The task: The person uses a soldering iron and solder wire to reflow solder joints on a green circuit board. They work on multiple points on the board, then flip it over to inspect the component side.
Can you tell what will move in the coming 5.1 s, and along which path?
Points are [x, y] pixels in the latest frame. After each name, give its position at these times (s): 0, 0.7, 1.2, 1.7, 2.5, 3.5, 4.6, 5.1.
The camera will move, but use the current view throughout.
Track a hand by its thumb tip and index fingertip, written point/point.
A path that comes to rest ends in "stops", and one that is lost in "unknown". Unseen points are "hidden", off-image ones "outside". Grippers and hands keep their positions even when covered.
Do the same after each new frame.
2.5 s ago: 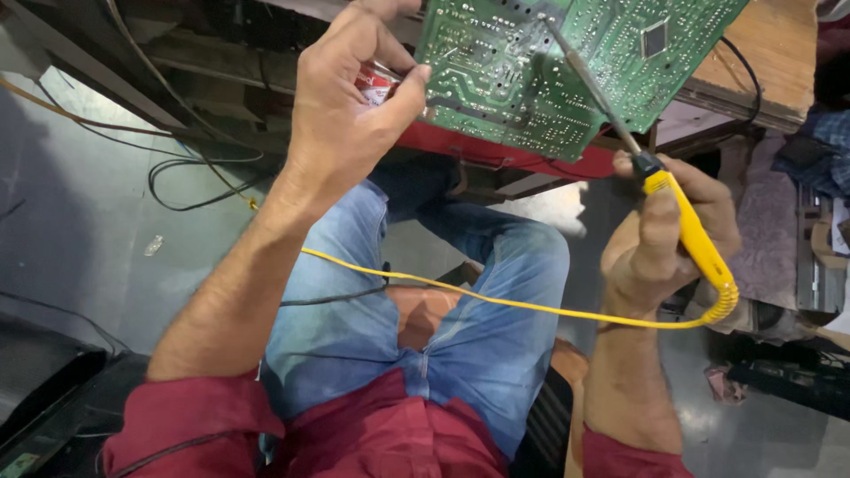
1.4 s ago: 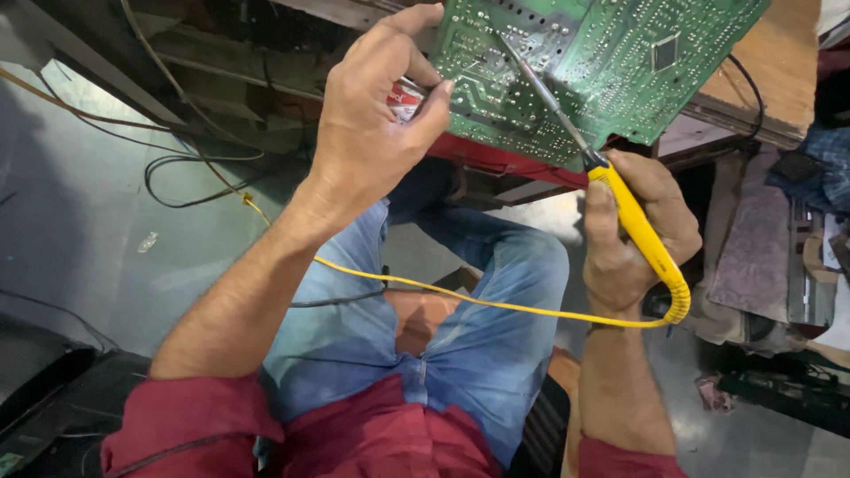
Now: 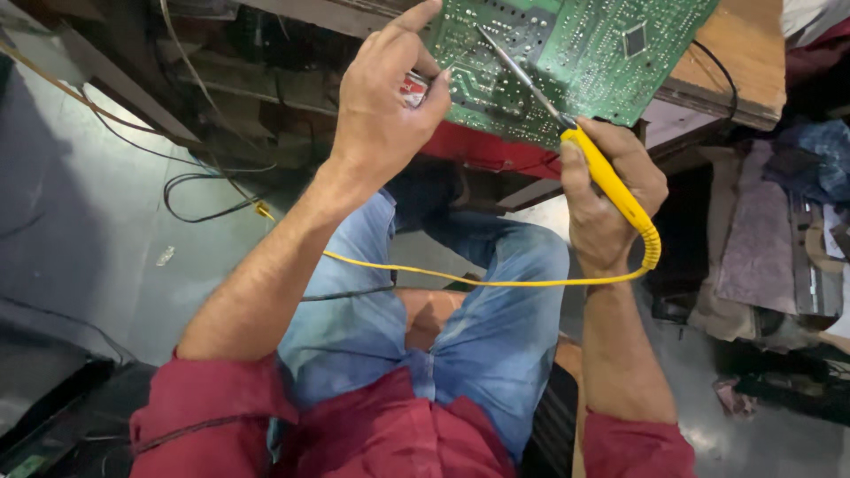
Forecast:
yellow soldering iron: [575, 139] [582, 161] [554, 170] [544, 169] [534, 176] stops
solder wire spool with red label: [413, 89] [418, 89] [427, 83] [428, 80] [427, 79] [422, 82] stops
left hand: [442, 79]/[424, 75] [447, 78]/[429, 75] [456, 71]/[438, 70] [456, 68]/[437, 69] [457, 66]/[437, 69] [451, 65]/[434, 64] [448, 70]/[431, 67] [446, 77]/[428, 71]
right hand: [570, 146]/[582, 127] [575, 165]/[593, 146] [544, 173]/[562, 153] [534, 172]/[551, 153] [527, 178]/[536, 161] stops

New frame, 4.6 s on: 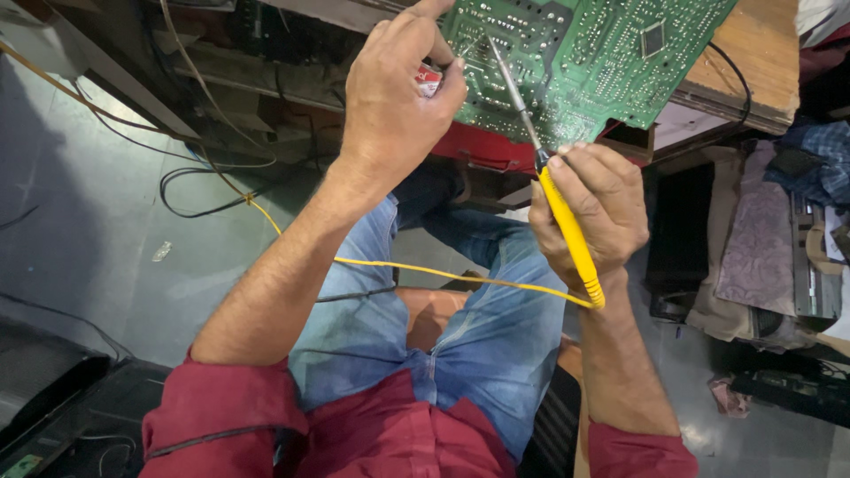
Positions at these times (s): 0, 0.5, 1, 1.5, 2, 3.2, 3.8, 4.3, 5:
left hand: [455, 67]/[439, 64] [454, 74]/[435, 68] [452, 80]/[433, 73] [453, 83]/[432, 76] [451, 87]/[432, 80] stops

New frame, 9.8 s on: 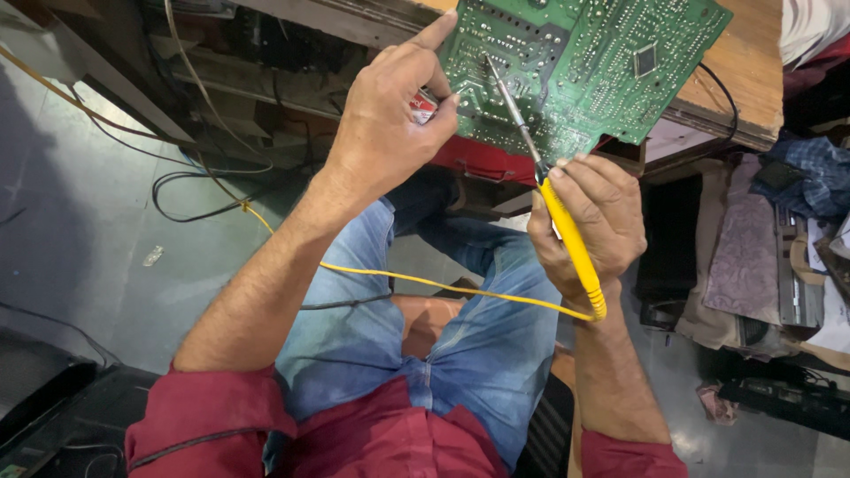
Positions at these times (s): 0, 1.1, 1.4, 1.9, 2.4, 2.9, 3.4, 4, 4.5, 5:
yellow soldering iron: [547, 187] [544, 188] [542, 188] [543, 188] [558, 193] [544, 189] [544, 190] [570, 187] [603, 185] [639, 186]
right hand: [538, 188]/[552, 175] [535, 188]/[549, 173] [533, 189]/[547, 174] [534, 190]/[546, 174] [551, 192]/[564, 177] [534, 191]/[548, 175] [538, 191]/[548, 175] [560, 185]/[579, 172] [598, 187]/[616, 169] [646, 190]/[648, 170]

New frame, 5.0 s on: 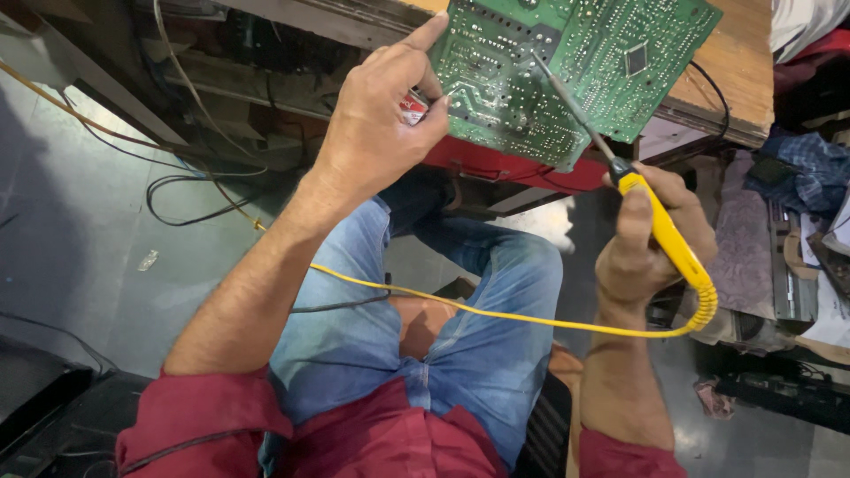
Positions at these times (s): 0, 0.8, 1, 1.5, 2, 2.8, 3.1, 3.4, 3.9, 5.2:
yellow soldering iron: [632, 185] [627, 197] [613, 204] [575, 213] [688, 206] [685, 200] [704, 206] [708, 219] [627, 230] [593, 231]
green circuit board: [567, 65] [558, 71] [558, 74] [555, 78] [547, 78] [537, 70] [544, 72] [540, 81] [538, 84] [543, 91]
solder wire spool with red label: [413, 106] [405, 104] [404, 106] [405, 104] [398, 106] [384, 105] [394, 103] [398, 101] [398, 101] [400, 109]
left hand: [441, 106]/[425, 100] [436, 107]/[413, 95] [437, 106]/[416, 94] [441, 106]/[418, 99] [430, 108]/[409, 101] [423, 105]/[395, 105] [429, 106]/[407, 98] [430, 104]/[412, 99] [429, 106]/[415, 93] [427, 118]/[412, 111]
right hand: [639, 188]/[642, 168] [628, 204]/[637, 184] [614, 210]/[621, 196] [572, 220]/[588, 201] [714, 216]/[712, 194] [707, 206]/[680, 194] [726, 215]/[700, 202] [724, 232]/[713, 217] [639, 237]/[636, 217] [600, 237]/[596, 221]

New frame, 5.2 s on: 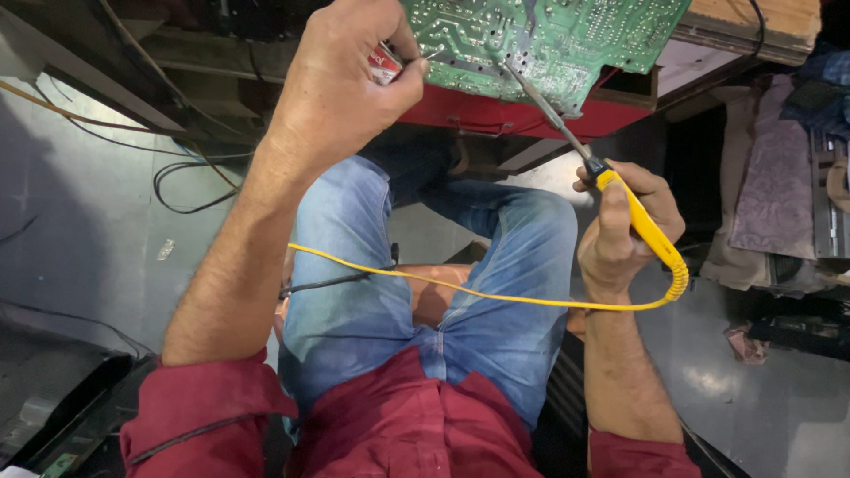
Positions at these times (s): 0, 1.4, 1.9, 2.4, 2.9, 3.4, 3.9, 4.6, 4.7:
yellow soldering iron: [608, 181] [593, 182] [592, 183] [592, 183] [591, 183] [589, 183] [589, 182] [596, 123] [594, 108]
green circuit board: [542, 24] [551, 6] outside outside outside stops
solder wire spool with red label: [384, 64] [382, 61] [382, 59] [381, 57] [381, 57] [381, 54] [380, 54] [381, 39] [386, 33]
left hand: [415, 72]/[397, 65] [420, 64]/[391, 58] [416, 59]/[390, 52] [420, 56]/[391, 49] [420, 57]/[394, 50] [419, 55]/[399, 50] [421, 52]/[400, 47] [425, 18]/outside [426, 8]/outside
right hand: [616, 187]/[611, 169] [599, 187]/[597, 170] [599, 189]/[593, 172] [599, 188]/[597, 171] [596, 189]/[592, 172] [596, 189]/[592, 172] [595, 188]/[591, 171] [599, 131]/[603, 110] [598, 114]/[601, 94]

